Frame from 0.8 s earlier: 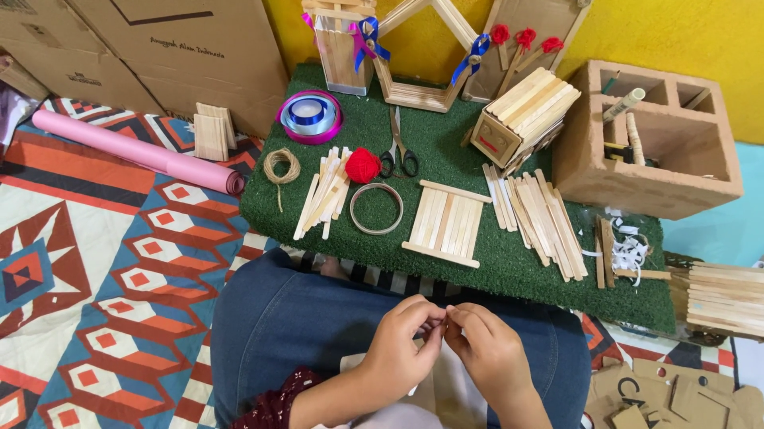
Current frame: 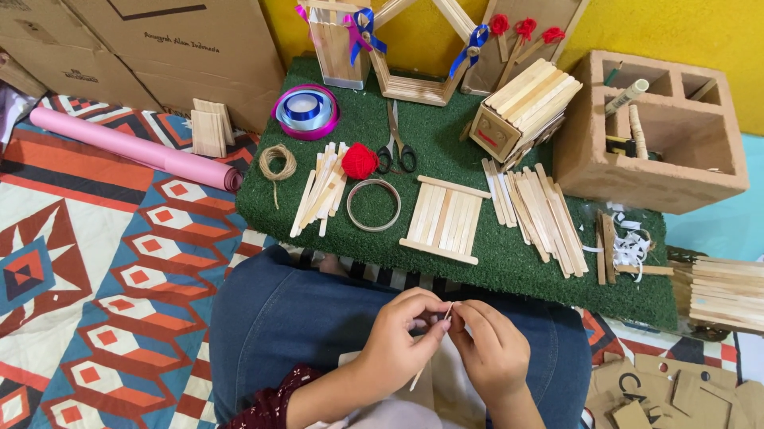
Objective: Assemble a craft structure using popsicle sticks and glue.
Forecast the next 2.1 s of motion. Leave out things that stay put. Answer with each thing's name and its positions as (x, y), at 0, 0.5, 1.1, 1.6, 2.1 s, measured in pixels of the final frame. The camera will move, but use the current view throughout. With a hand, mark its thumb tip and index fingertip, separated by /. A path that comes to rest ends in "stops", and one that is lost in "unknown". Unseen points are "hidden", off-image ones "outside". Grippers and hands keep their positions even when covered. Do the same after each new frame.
wooden popsicle stick: (431, 348) (436, 349) (435, 349) (435, 350) (412, 312)
left hand: (445, 323)/(450, 312) (444, 323)/(452, 314) (447, 321)/(450, 314) (448, 328)/(452, 323) (405, 288)/(409, 270)
right hand: (456, 313)/(457, 310) (455, 315)/(456, 315) (466, 315)/(460, 316) (463, 319)/(462, 327) (645, 255)/(643, 266)

